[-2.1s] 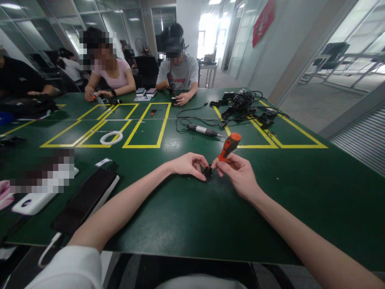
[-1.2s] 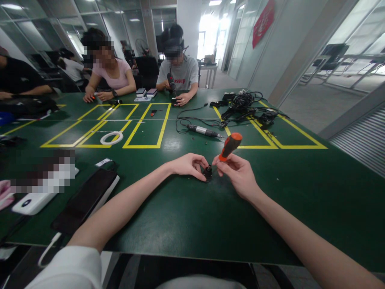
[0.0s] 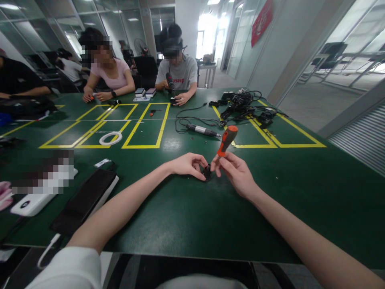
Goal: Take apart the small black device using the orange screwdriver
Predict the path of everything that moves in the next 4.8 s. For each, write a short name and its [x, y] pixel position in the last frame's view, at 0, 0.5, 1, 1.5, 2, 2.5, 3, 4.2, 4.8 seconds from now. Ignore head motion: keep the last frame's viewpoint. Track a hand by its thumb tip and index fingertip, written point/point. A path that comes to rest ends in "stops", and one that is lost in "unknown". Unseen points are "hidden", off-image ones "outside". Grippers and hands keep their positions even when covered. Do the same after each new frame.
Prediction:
orange and black screwdriver: [224, 144] [224, 147] [225, 147] [227, 144] [227, 149] [229, 154] [227, 148] stops

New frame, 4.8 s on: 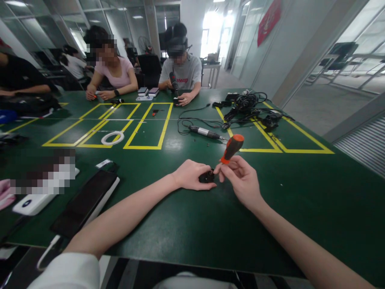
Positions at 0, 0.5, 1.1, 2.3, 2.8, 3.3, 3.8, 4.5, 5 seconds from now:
orange and black screwdriver: [229, 151] [228, 162] [229, 155] [230, 157] [229, 156] [230, 155] [230, 156] [233, 153] [233, 159]

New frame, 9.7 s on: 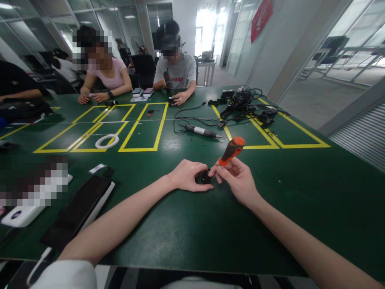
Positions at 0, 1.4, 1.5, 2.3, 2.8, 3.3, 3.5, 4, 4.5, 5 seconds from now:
orange and black screwdriver: [229, 153] [223, 157] [221, 158] [230, 153] [229, 153] [228, 149] [231, 152] [236, 162] [231, 152] [235, 153]
left hand: [212, 187]/[202, 178] [211, 185]/[201, 180] [211, 185]/[201, 180] [212, 186]/[202, 180] [212, 186]/[204, 180] [214, 188]/[203, 181] [214, 190]/[203, 182] [214, 191]/[200, 182] [220, 193]/[202, 181] [219, 190]/[204, 182]
right hand: [215, 166]/[216, 167] [213, 169]/[215, 168] [213, 169]/[214, 170] [213, 166]/[218, 171] [212, 168]/[218, 168] [216, 165]/[216, 170] [221, 165]/[215, 169] [212, 171]/[220, 174] [217, 165]/[214, 170] [218, 164]/[217, 171]

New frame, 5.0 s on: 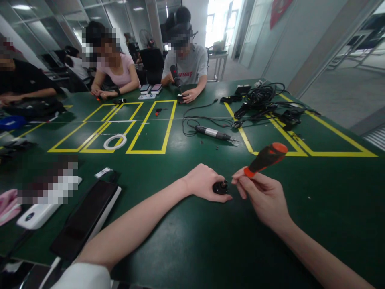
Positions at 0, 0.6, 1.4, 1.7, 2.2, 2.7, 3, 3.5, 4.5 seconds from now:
orange and black screwdriver: [257, 165] [259, 172] [252, 181] [238, 174] [241, 172] [244, 166] [244, 171] [249, 170] [253, 174]
left hand: [232, 200]/[215, 189] [227, 197]/[214, 189] [223, 196]/[213, 190] [222, 197]/[213, 190] [224, 197]/[214, 190] [225, 197]/[214, 190] [227, 198]/[216, 190] [232, 204]/[216, 189] [231, 202]/[212, 190]
right hand: [236, 176]/[233, 182] [233, 179]/[236, 186] [227, 184]/[229, 190] [221, 183]/[231, 195] [221, 183]/[232, 196] [224, 181]/[235, 192] [225, 183]/[236, 196] [228, 183]/[236, 196] [232, 187]/[240, 199]

